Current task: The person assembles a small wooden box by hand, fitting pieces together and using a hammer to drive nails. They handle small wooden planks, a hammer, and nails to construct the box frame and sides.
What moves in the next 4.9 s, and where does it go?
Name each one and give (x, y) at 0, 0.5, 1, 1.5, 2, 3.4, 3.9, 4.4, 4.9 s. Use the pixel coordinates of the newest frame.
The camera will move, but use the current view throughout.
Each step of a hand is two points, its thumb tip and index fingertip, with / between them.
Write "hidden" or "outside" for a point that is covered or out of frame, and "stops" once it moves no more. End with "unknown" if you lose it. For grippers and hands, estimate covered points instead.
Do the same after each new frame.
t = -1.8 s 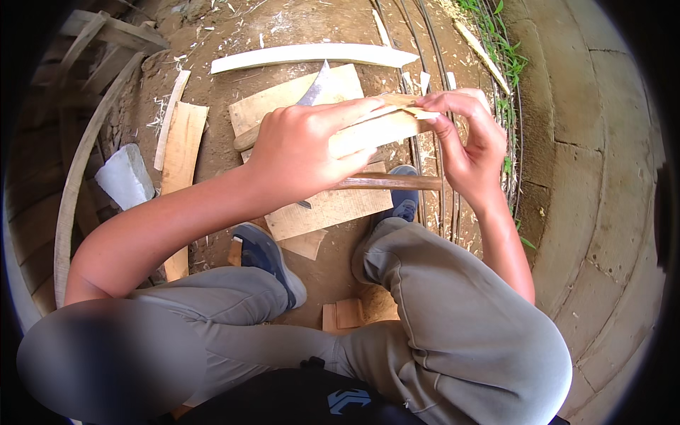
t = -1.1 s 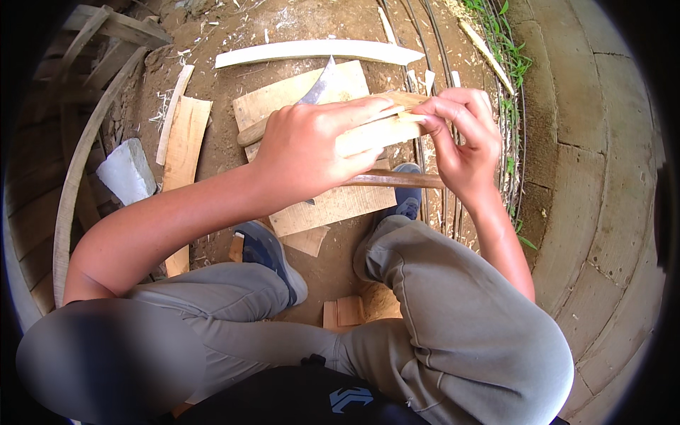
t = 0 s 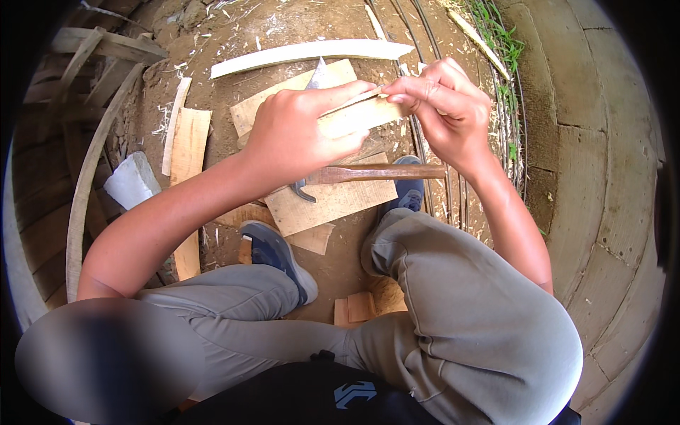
small wooden box: (353, 116) (351, 114) (349, 106) (349, 96) (364, 92) (359, 96) (358, 92) (360, 96) (360, 98)
claw hammer with wooden handle: (358, 173) (358, 173) (358, 173) (358, 173) (356, 174) (506, 105) (453, 106) (461, 111) (463, 113)
left hand: (354, 134)/(362, 88) (350, 133)/(361, 86) (350, 128)/(357, 79) (360, 114)/(362, 73) (362, 114)/(361, 65) (363, 116)/(352, 81) stops
right hand: (400, 94)/(386, 83) (400, 90)/(389, 79) (395, 86)/(386, 74) (386, 77)/(375, 65) (389, 194)/(393, 155) (494, 168)/(501, 128) (474, 163)/(481, 129) (466, 164)/(473, 129) (467, 164)/(474, 127)

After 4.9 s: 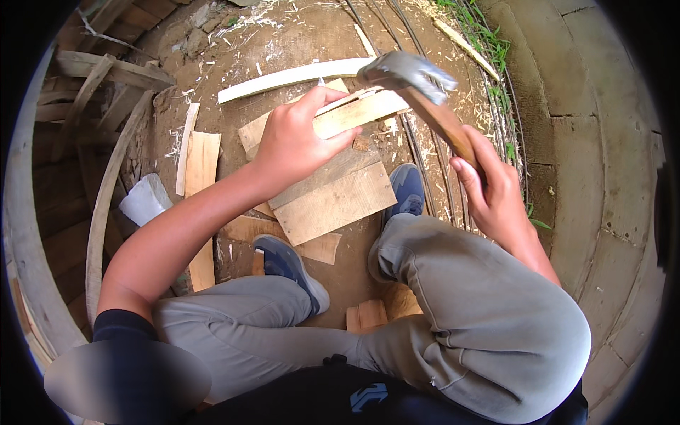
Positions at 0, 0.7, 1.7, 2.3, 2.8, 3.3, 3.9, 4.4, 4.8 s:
small wooden box: (351, 114) (350, 116) (359, 151) (359, 149) (363, 159) (357, 160) (348, 166) (339, 169) (337, 171)
claw hammer with wooden handle: (436, 115) (421, 119) (486, 113) (484, 115) (460, 130) (433, 136) (409, 136) (410, 128) (405, 136)
left hand: (354, 131)/(343, 99) (356, 130)/(343, 99) (332, 176)/(346, 144) (333, 173)/(348, 140) (337, 205)/(375, 168) (330, 199)/(378, 183) (337, 167)/(345, 133) (325, 107)/(329, 118) (311, 137)/(316, 125)
right hand: (451, 162)/(455, 128) (448, 165)/(451, 130) (489, 144)/(478, 130) (480, 149)/(473, 131) (446, 166)/(450, 164) (427, 166)/(431, 167) (386, 171)/(404, 160) (383, 163)/(400, 147) (381, 174)/(397, 155)

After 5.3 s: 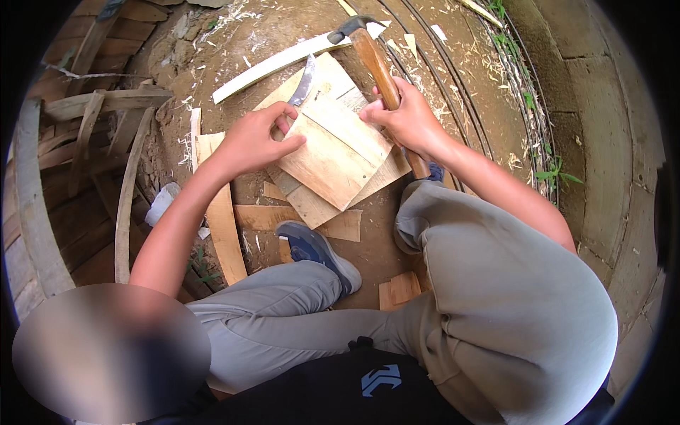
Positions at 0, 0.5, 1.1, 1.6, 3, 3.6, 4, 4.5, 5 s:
claw hammer with wooden handle: (379, 76) (385, 142) (431, 152) (458, 192) (474, 184) (441, 193) (433, 192) (458, 108) (442, 103)
left hand: (300, 140)/(291, 121) (301, 153)/(289, 127) (301, 154)/(292, 130) (300, 153)/(292, 127) (301, 152)/(294, 126) (301, 153)/(295, 127) (300, 154)/(298, 123) (347, 207)/(370, 154) (307, 190)/(329, 124)
right hand: (363, 108)/(373, 94) (428, 162)/(429, 141) (456, 168)/(455, 144) (461, 186)/(465, 171) (468, 179)/(475, 164) (458, 194)/(464, 174) (460, 192)/(465, 171) (464, 141)/(463, 141) (449, 132)/(452, 145)

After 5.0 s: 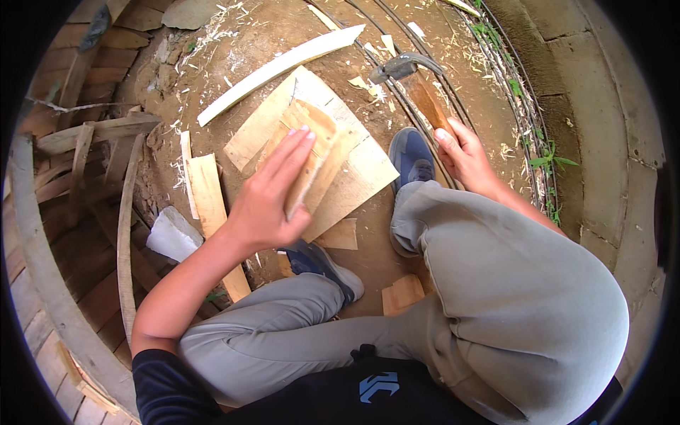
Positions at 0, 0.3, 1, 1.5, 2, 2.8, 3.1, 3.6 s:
small wooden box: (306, 159) (286, 156) (269, 140) (264, 129) (282, 143) (334, 161) (336, 165) (345, 162)
claw hammer with wooden handle: (425, 103) (413, 106) (359, 185) (344, 176) (344, 176) hidden hidden hidden
left hand: (296, 205)/(311, 137) (274, 182)/(280, 125) (235, 169)/(261, 114) (222, 155)/(247, 90) (216, 131)/(235, 77) (288, 118)/(288, 110) (286, 114)/(290, 121) (297, 126)/(299, 133)
right hand: (436, 131)/(441, 144) (428, 134)/(430, 145) (391, 183)/(392, 163) (322, 134)/(310, 69) (289, 115)/(282, 86) (315, 109)/(323, 110) (314, 111)/(324, 111) (328, 106)/(338, 114)

